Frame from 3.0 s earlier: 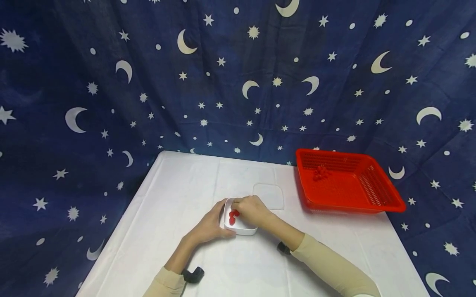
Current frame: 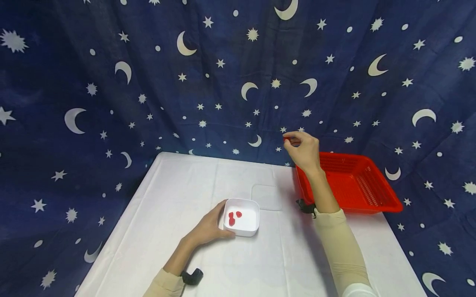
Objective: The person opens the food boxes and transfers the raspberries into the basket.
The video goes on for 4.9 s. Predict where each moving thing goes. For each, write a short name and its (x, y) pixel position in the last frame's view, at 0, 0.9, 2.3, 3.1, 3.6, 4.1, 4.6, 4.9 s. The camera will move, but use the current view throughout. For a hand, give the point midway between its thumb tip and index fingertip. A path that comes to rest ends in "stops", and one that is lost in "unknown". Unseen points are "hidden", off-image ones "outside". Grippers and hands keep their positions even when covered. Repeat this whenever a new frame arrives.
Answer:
red raspberry: (286, 139) (328, 143) hidden hidden hidden hidden hidden hidden
right hand: (287, 138) (331, 140) (334, 165) (294, 153) (244, 195) (239, 214) stops

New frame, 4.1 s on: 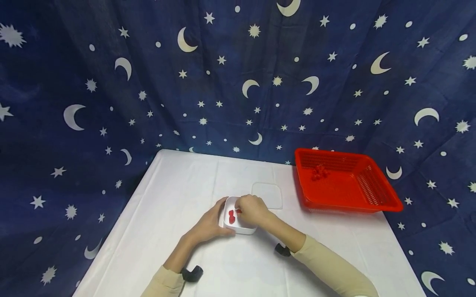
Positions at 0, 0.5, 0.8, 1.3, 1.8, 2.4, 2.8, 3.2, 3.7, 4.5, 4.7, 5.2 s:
red raspberry: (239, 211) (237, 212) (238, 211) (238, 210) (240, 201) (269, 159) (299, 136) hidden hidden hidden hidden hidden
right hand: (239, 212) (237, 215) (238, 215) (239, 211) (240, 203) (269, 159) (300, 135) (317, 137) (329, 158) (330, 169) (329, 169) (332, 158)

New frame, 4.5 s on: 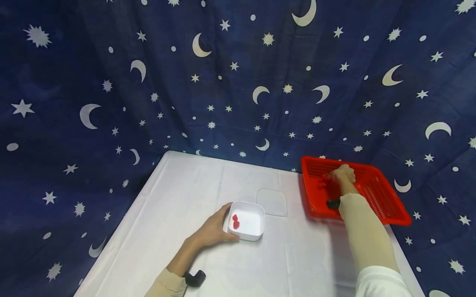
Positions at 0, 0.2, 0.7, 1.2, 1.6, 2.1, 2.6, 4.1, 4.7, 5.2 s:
red raspberry: (236, 224) (236, 224) (236, 224) (236, 224) (236, 224) (236, 224) (235, 222) (246, 199) (284, 157) (316, 147)
right hand: (337, 177) (337, 178) (340, 167) (310, 154) (263, 187) (240, 218) (236, 222) (249, 201) (287, 158) (319, 147)

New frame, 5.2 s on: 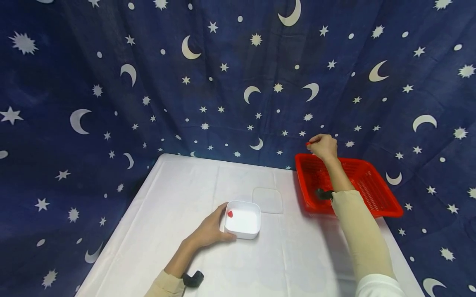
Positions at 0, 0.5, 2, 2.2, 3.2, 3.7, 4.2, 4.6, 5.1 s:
red raspberry: (308, 144) (322, 163) hidden hidden hidden hidden hidden hidden hidden
red raspberry: (230, 214) (230, 214) (230, 214) (230, 214) (230, 214) (230, 214) (233, 217) (237, 220) (251, 197)
right hand: (311, 144) (326, 161) (327, 148) (314, 132) (236, 208) (230, 220) (235, 220) (240, 223) (253, 199)

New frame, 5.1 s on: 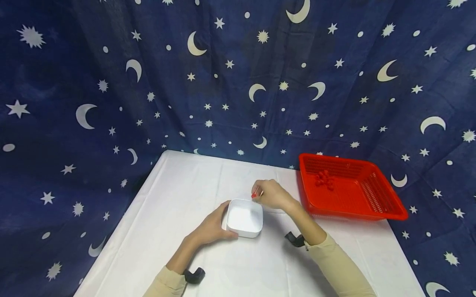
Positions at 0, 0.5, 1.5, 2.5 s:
red raspberry: (254, 196) (301, 154) (341, 165) hidden
right hand: (256, 198) (303, 155) (348, 163) (338, 176)

